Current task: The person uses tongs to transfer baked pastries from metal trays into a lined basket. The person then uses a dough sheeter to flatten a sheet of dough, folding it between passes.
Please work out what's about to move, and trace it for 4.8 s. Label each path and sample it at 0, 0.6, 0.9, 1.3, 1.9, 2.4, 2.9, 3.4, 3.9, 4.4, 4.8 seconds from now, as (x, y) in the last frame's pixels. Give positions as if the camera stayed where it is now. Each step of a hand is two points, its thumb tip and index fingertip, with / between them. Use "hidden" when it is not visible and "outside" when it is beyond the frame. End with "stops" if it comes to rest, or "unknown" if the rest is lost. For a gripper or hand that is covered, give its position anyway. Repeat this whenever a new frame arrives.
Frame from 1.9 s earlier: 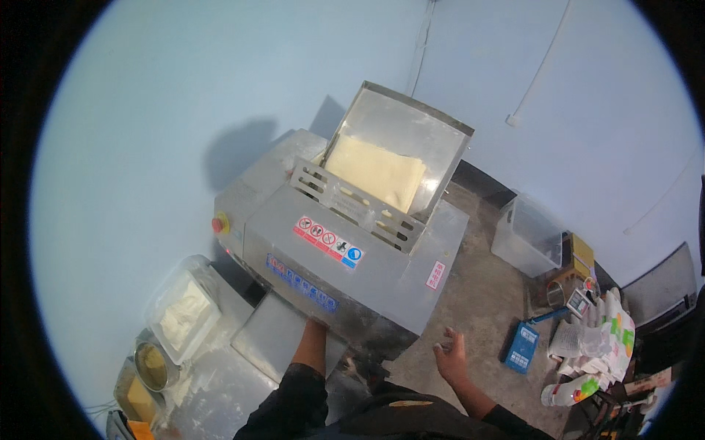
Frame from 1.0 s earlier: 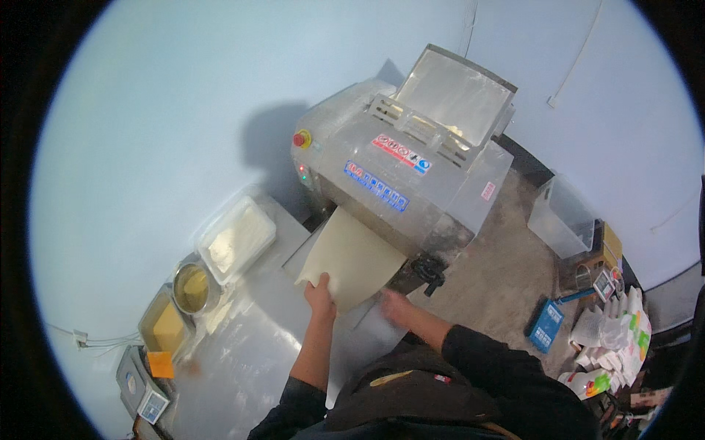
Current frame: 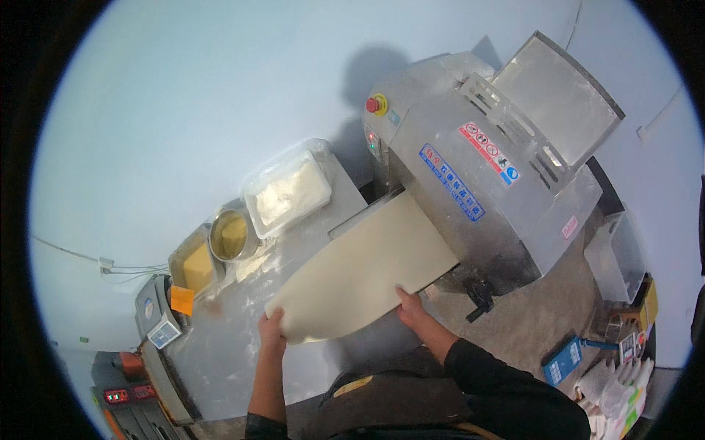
pale dough sheet: (361, 269) (321, 290) (297, 307) (218, 346) (238, 344) (266, 329) (303, 318) (265, 332) (266, 334) (254, 337) (254, 332)
left hand: (280, 309)/(281, 305) (243, 325)/(247, 321) (221, 334)/(225, 330) (174, 355)/(176, 351) (223, 351)/(218, 345) (257, 338)/(251, 332) (283, 348)/(257, 337) (296, 334)/(298, 330) (286, 348)/(284, 343) (241, 356)/(230, 358) (248, 341)/(237, 337)
right hand: (395, 286)/(397, 279) (352, 310)/(354, 304) (319, 326)/(322, 321) (261, 368)/(262, 368) (314, 355)/(318, 353) (363, 313)/(368, 305) (399, 274)/(405, 262) (288, 347)/(294, 340) (298, 308)/(293, 285) (324, 352)/(311, 331) (304, 349)/(301, 332)

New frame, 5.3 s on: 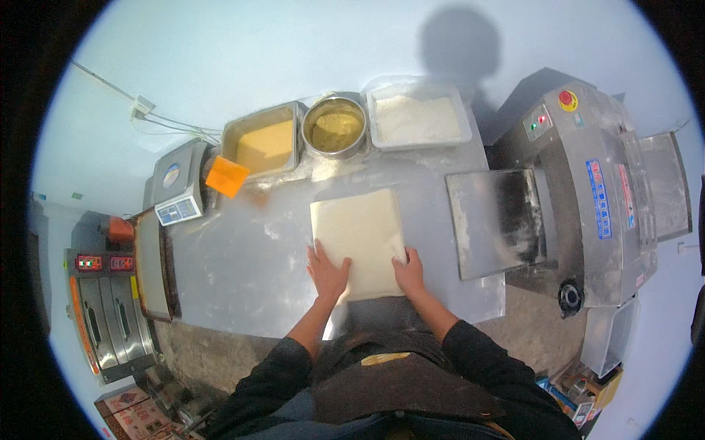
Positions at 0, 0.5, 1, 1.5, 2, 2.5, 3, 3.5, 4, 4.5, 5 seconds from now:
pale dough sheet: (358, 243) (361, 246) (363, 242) (364, 242) (363, 248) (366, 248) (364, 249) (361, 249) (551, 207) hidden (650, 191)
left hand: (349, 261)/(317, 242) (362, 265)/(327, 243) (368, 280)/(344, 253) (374, 281)/(350, 259) (376, 284)/(349, 261) (355, 214)/(331, 194) (341, 222)/(335, 218) (336, 236)/(334, 229) (508, 193)/(499, 145) unknown
right hand: (394, 260)/(403, 249) (374, 214)/(388, 184) (374, 284)/(385, 253) (379, 288)/(386, 256) (359, 211)/(359, 186) (390, 235)/(404, 212) (385, 210)/(394, 217) (379, 235)/(386, 220) (571, 266)/(583, 230) unknown

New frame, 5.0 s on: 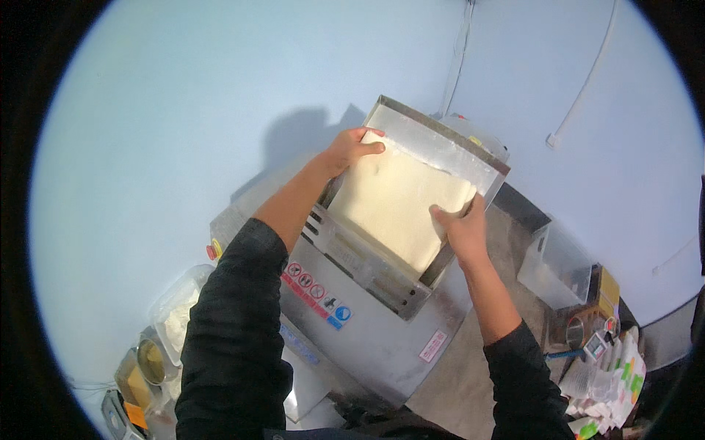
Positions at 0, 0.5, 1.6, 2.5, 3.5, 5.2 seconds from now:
pale dough sheet: (399, 203) (385, 215) (304, 346) (256, 395) (267, 401) (254, 433)
left hand: (386, 150)/(385, 137) (221, 237)/(215, 225) (295, 350)/(290, 346) (241, 426)/(248, 422) outside outside
right hand: (440, 203)/(464, 189) (430, 239)/(443, 212) (317, 439)/(310, 428) (268, 436)/(261, 435) (290, 350)/(295, 336) (305, 387)/(305, 381)

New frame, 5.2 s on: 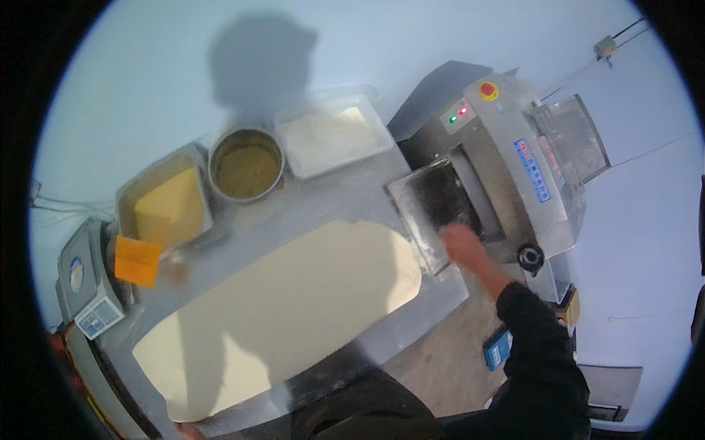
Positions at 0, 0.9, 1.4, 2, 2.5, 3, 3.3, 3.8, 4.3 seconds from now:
pale dough sheet: (281, 313) (245, 331) (221, 343) (197, 365) (202, 360) (202, 358) (203, 360) (205, 357) (217, 343)
left hand: (171, 394)/(178, 385) (180, 401)/(183, 392) (184, 405)/(182, 396) (184, 408)/(183, 391) (187, 398)/(188, 391) (182, 396)/(188, 393) (183, 397)/(187, 394) (184, 398)/(185, 394) (194, 401)/(190, 396)
right hand: (447, 245)/(447, 240) (377, 225)/(374, 210) (222, 395)/(214, 386) (185, 408)/(178, 397) (186, 403)/(184, 397) (183, 402)/(184, 397) (182, 400)/(182, 395) (185, 396)/(184, 390) (201, 421)/(193, 415)

